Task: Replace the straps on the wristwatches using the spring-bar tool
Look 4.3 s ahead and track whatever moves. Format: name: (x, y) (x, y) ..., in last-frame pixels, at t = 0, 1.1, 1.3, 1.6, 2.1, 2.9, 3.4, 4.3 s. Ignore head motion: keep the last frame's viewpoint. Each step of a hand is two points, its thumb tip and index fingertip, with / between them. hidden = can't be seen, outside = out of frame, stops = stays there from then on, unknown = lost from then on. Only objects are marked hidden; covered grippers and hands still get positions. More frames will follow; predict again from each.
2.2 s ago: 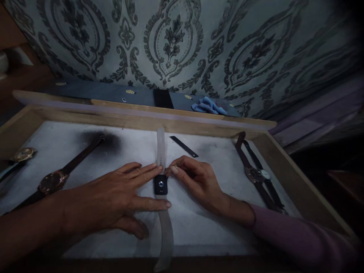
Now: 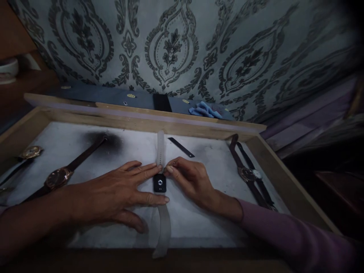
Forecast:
translucent gray perforated watch strap: (161, 149) (161, 149) (161, 149) (161, 149) (161, 149) (161, 149) (167, 183) (169, 149)
left hand: (140, 229)/(169, 201) (141, 232)/(169, 200) (141, 231)/(170, 200) (141, 232)/(169, 200) (141, 232)/(170, 200) (143, 230)/(170, 201) (148, 215)/(170, 202) (150, 204)/(167, 196)
right hand: (168, 168)/(167, 174) (166, 169)/(165, 176) (166, 169)/(164, 174) (166, 169)/(164, 173) (165, 170)/(162, 176) (173, 163)/(171, 171) (166, 161)/(161, 165) (163, 162)/(167, 171)

